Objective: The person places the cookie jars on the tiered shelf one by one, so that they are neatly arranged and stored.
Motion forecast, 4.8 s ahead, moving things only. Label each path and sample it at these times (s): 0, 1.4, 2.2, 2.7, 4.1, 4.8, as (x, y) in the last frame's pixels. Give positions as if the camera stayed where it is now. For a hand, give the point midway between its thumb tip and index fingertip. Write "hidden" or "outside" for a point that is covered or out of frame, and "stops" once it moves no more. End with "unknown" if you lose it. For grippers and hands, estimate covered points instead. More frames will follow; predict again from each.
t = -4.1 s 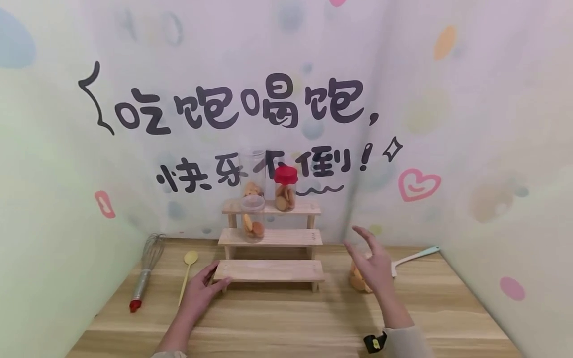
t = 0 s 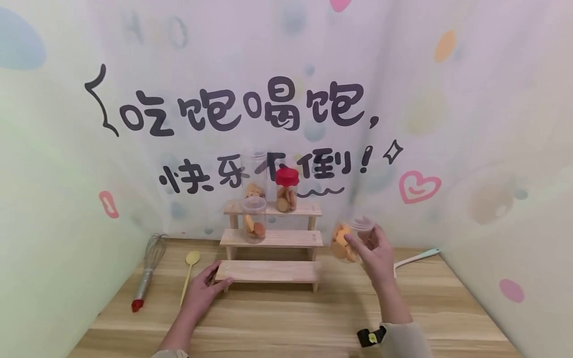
wide clear cookie jar with clear lid: (352, 240) (318, 232) (304, 231) (292, 229) (288, 224) (288, 224)
right hand: (353, 228) (319, 224) (305, 222) (292, 221) (289, 223) (289, 225)

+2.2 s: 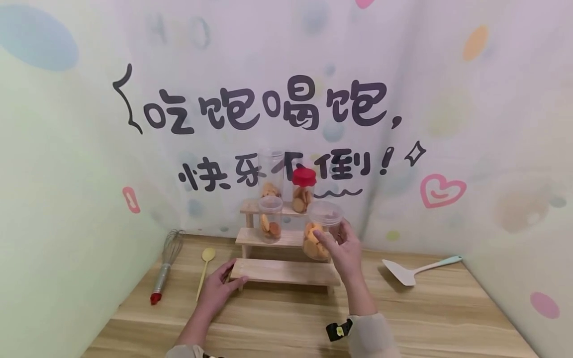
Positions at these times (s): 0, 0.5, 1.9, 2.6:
wide clear cookie jar with clear lid: (321, 233) (309, 230) (305, 225) (305, 225)
right hand: (322, 224) (309, 222) (305, 224) (305, 226)

